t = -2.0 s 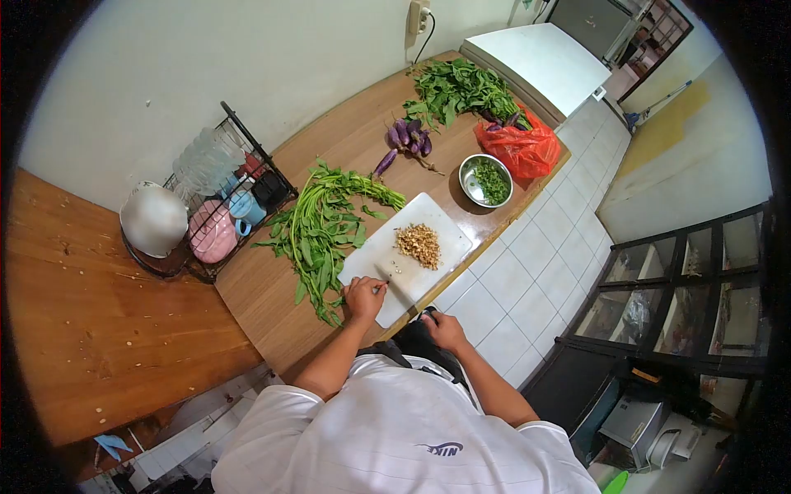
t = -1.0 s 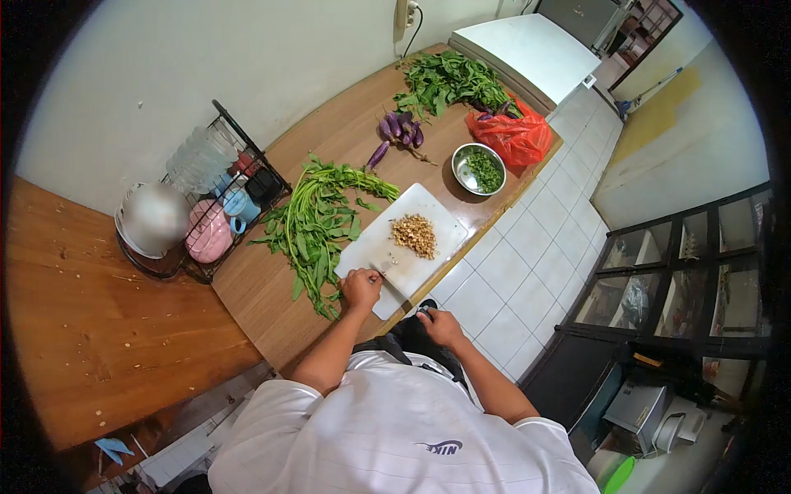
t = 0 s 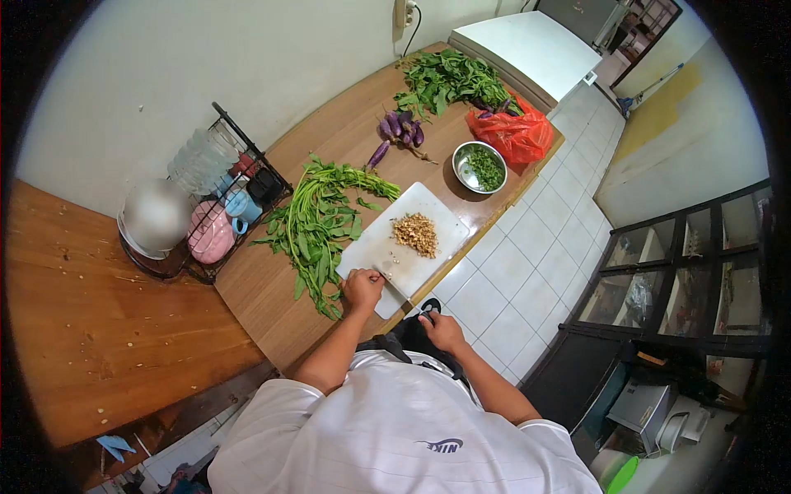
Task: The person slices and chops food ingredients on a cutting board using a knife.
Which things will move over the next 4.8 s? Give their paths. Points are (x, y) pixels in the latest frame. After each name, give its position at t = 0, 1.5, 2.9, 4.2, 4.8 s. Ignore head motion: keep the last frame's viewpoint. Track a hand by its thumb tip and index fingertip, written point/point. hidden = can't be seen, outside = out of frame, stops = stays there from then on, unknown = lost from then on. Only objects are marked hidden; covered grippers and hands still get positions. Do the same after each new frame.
kitchen knife with black handle: (405, 298) (431, 284) (422, 280) (415, 293) (417, 293)
pale ginger strip: (378, 277) hidden (388, 266) (387, 273) (394, 265)
left hand: (381, 278)/(377, 278) (401, 242)/(385, 225) (384, 272)/(386, 261) (384, 268)/(378, 260) (394, 267)/(391, 265)
right hand: (419, 317)/(429, 322) (444, 312)/(456, 313) (431, 308)/(439, 312) (429, 312)/(437, 323) (430, 314)/(438, 326)

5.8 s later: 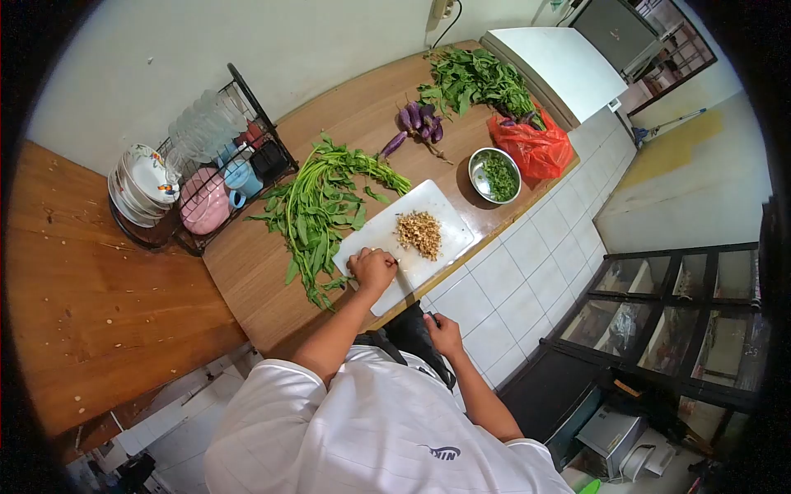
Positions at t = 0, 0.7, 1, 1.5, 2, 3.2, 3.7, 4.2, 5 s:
left hand: (393, 265)/(391, 263) (393, 266)/(390, 265) (394, 265)/(391, 263) (396, 266)/(392, 265) (394, 266)/(392, 264) (389, 268)/(387, 266) (390, 270)/(387, 267) (387, 270)/(385, 268) (411, 254)/(408, 252)

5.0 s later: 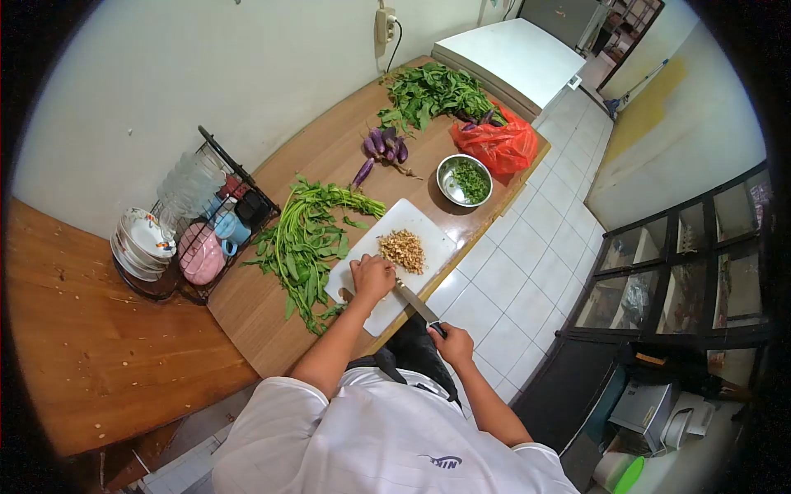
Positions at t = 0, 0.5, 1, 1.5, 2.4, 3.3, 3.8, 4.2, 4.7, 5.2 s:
kitchen knife with black handle: (419, 306) (421, 305) (423, 311) (431, 317) (427, 322) (422, 311) (411, 302) (403, 294) (389, 297) (390, 298)
left hand: (394, 271)/(392, 270) (394, 268)/(390, 266) (392, 277)/(384, 277) (399, 279)/(389, 277) (390, 273)/(386, 273) (373, 282)/(370, 278) (373, 287)/(365, 278) (378, 286)/(369, 276) (374, 280)/(367, 273) (375, 280)/(369, 270)
right hand: (429, 329)/(439, 332) (432, 331)/(443, 333) (437, 337)/(447, 337) (444, 343)/(454, 345) (441, 348)/(449, 350) (439, 336)/(446, 339) (427, 328)/(435, 328) (416, 321)/(415, 337) (403, 324)/(405, 339) (403, 322)/(405, 338)

